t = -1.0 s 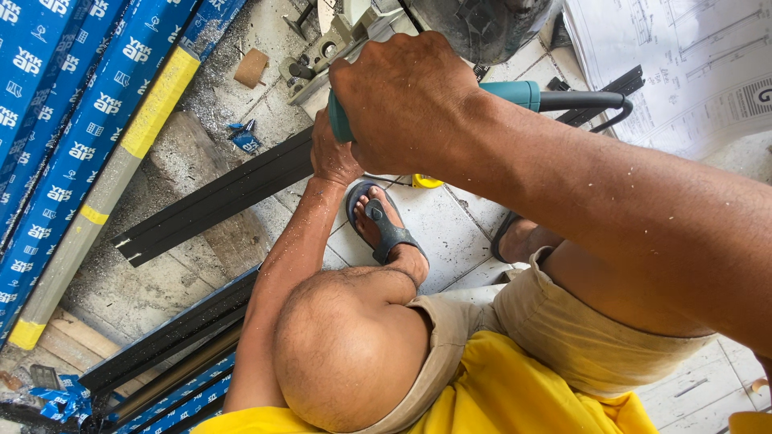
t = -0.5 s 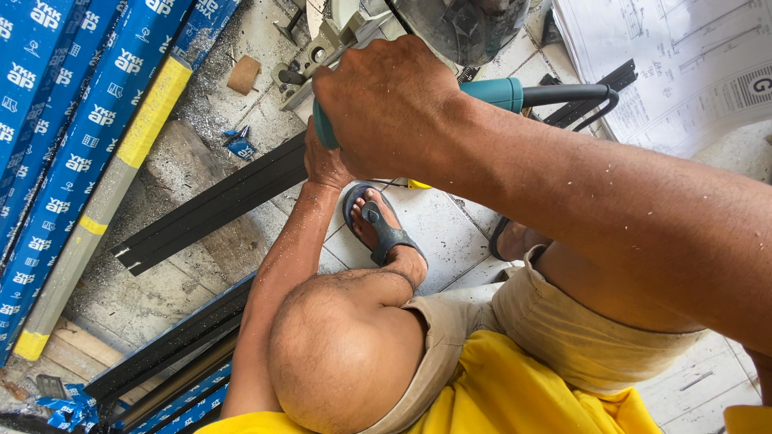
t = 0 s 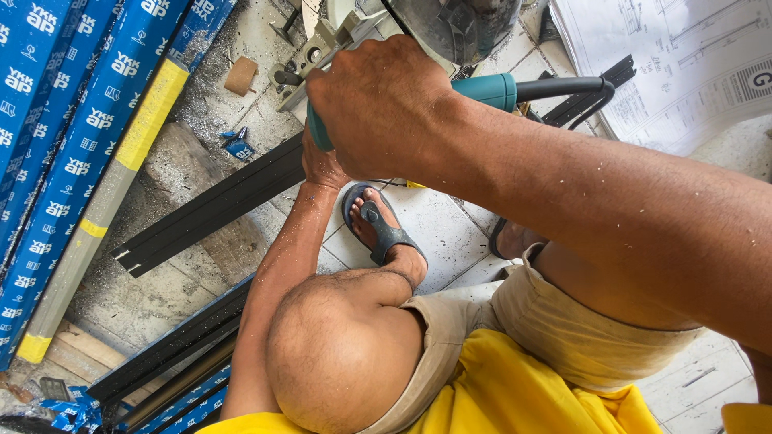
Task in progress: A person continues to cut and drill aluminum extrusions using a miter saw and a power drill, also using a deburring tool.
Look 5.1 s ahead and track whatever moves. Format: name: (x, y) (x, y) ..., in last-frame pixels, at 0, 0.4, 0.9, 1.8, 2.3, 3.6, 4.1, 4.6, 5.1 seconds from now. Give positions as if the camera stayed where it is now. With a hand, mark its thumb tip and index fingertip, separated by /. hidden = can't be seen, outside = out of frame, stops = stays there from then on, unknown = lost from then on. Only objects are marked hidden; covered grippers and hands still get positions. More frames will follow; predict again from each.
teal corded power drill: (473, 92) (469, 92) (452, 112) (356, 131) (346, 127) (330, 143) (346, 146) (346, 157) (358, 127)
black aluminum extrusion with blue film on one side: (232, 198) (229, 195) (230, 199) (224, 217) stops
left hand: (377, 147)/(337, 100) (375, 148)/(338, 109) (375, 143)/(331, 104) (361, 194)/(321, 162) (330, 182)/(282, 155) stops
right hand: (354, 137)/(346, 116) (354, 139)/(347, 116) (363, 167)/(364, 119) (365, 180)/(360, 104) (355, 169)/(353, 98) (344, 182)/(341, 111) (353, 191)/(358, 114) (351, 203)/(355, 128) (357, 172)/(373, 102)

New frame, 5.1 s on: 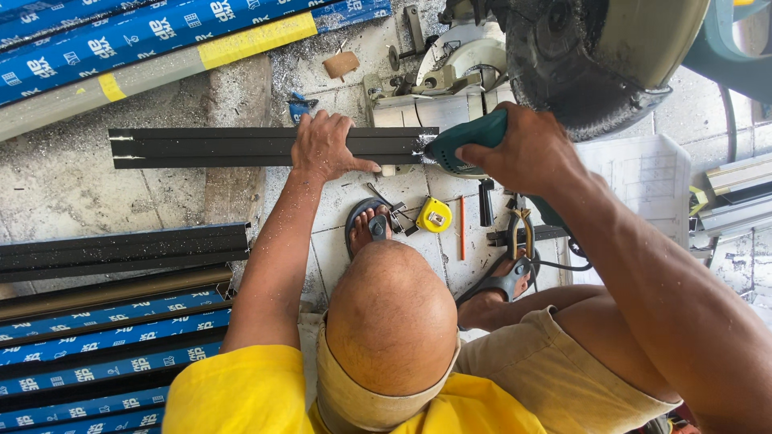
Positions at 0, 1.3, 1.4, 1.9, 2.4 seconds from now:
teal corded power drill: (478, 136) (644, 394) (618, 383) (581, 365) (597, 373)
black aluminum extrusion with blue film on one side: (273, 147) (330, 150) (331, 139) (297, 70) (458, 147)
left hand: (380, 174)/(350, 134) (330, 167)/(346, 113) (321, 159)/(344, 109) (367, 93)/(439, 101) (426, 192)/(484, 133)
right hand: (461, 166)/(494, 128) (662, 413)/(637, 394) (629, 406)/(610, 384) (585, 391)/(574, 370) (598, 371)/(617, 395)

